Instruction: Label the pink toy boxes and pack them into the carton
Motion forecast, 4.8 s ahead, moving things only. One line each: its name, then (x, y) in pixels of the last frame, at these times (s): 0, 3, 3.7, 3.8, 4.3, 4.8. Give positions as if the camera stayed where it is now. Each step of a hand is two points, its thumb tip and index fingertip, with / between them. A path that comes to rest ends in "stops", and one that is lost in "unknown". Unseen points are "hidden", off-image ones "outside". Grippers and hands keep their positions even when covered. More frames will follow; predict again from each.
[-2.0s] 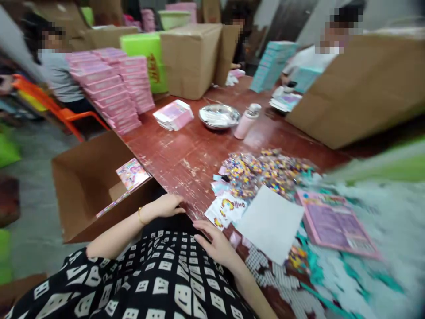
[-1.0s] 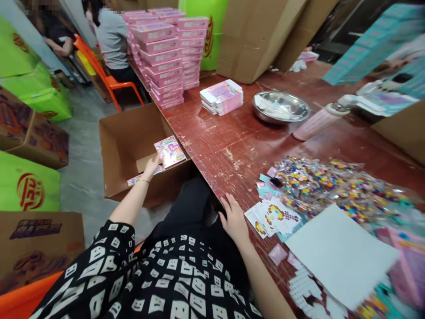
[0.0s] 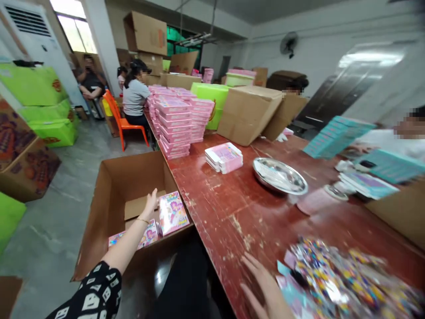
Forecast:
stack of pink toy boxes: (173, 214) (208, 151) (258, 183) (259, 184) (243, 209) (238, 199)
right hand: (245, 278)/(242, 255) (223, 145)/(219, 141) (319, 181)/(312, 172) (320, 187)/(314, 178) (287, 222)/(280, 225) (284, 218)/(276, 214)

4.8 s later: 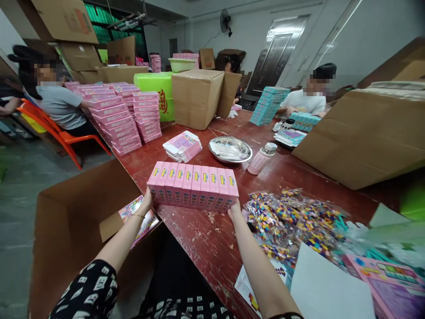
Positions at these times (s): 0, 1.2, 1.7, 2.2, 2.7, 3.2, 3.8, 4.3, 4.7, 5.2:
stack of pink toy boxes: (193, 185) (229, 200) (233, 195) stops
white sheet of label stickers: (330, 288) (330, 288) (338, 311) (353, 293) (343, 271) (305, 288) (266, 279) (251, 276) (253, 284) (256, 284)
left hand: (148, 177)/(159, 176) (202, 233)/(200, 212) (200, 260)/(192, 238) (303, 277)/(293, 262) (308, 252)/(295, 244) (250, 248)/(239, 200) (231, 229)/(226, 229) (224, 241)/(219, 239) (225, 245)/(220, 242) (229, 249)/(227, 246)
right hand: (231, 187)/(227, 186) (219, 254)/(236, 238) outside outside outside (298, 289)/(294, 291) (289, 261)/(291, 272) (271, 265)/(266, 263) (273, 271)/(269, 270) (262, 267)/(264, 233)

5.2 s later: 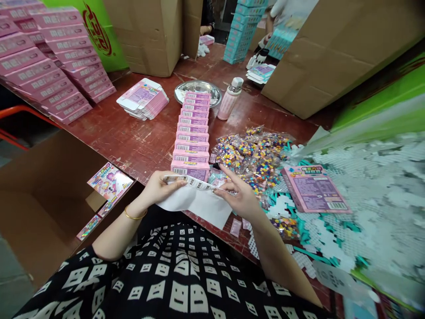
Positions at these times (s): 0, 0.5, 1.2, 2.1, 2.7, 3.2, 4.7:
left hand: (187, 183)/(188, 182) (186, 184)/(187, 182) (187, 188)/(185, 189) (189, 187)/(189, 188) (186, 186)/(189, 186) (186, 181)/(188, 182) (181, 183)/(178, 191)
right hand: (215, 189)/(219, 164) (214, 189)/(216, 163) (203, 168)/(208, 149) (188, 155)/(193, 154) (207, 187)/(210, 190) (209, 184)/(210, 184) (190, 143)/(188, 127)

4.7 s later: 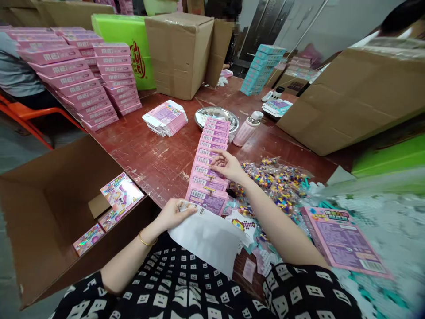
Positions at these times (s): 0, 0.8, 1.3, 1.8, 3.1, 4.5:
white sheet of label stickers: (207, 236) (209, 231) (208, 233) (214, 242) (203, 223) (201, 216)
left hand: (199, 210)/(193, 216) (201, 205)/(198, 210) (196, 207)/(196, 209) (200, 206)/(198, 207) (187, 196)/(175, 206) (200, 200)/(199, 203)
right hand: (211, 168)/(210, 152) (210, 159)/(215, 149) (211, 171)/(221, 149) (211, 212)/(213, 222) (212, 151)/(211, 137) (206, 205)/(211, 210)

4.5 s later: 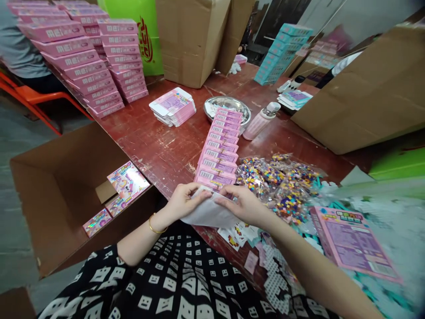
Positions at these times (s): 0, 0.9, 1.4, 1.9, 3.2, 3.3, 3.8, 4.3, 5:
white sheet of label stickers: (210, 209) (219, 224) (239, 238) (204, 211) (208, 206) (209, 206) (258, 208) (243, 218) (231, 207)
left hand: (210, 193)/(208, 196) (210, 196)/(213, 197) (216, 201)/(207, 205) (178, 183)/(176, 185) (182, 179)/(179, 182) (180, 176)/(177, 179) (238, 251)/(256, 242) (210, 191)/(194, 149) (186, 197)/(192, 189)
right hand: (216, 198)/(220, 204) (231, 208)/(230, 205) (232, 192)/(247, 175) (231, 122)/(237, 115) unknown

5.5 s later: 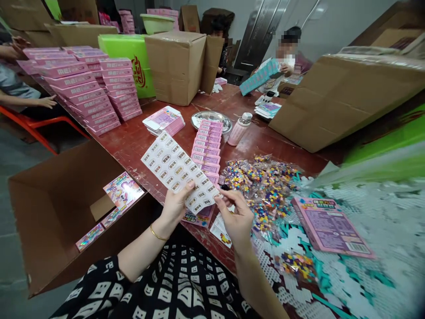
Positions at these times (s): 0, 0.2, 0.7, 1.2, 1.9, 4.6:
white sheet of label stickers: (179, 172) (177, 171) (172, 172) (173, 177) (168, 172) (194, 130)
left hand: (196, 182)/(191, 175) (195, 183)/(191, 176) (196, 182)/(188, 176) (194, 180)/(188, 175) (195, 177)/(184, 166) (196, 134)/(200, 134)
right hand: (217, 196)/(217, 195) (217, 195)/(219, 188) (215, 192)/(214, 197) (213, 193)/(213, 197) (208, 188)/(216, 171) unknown

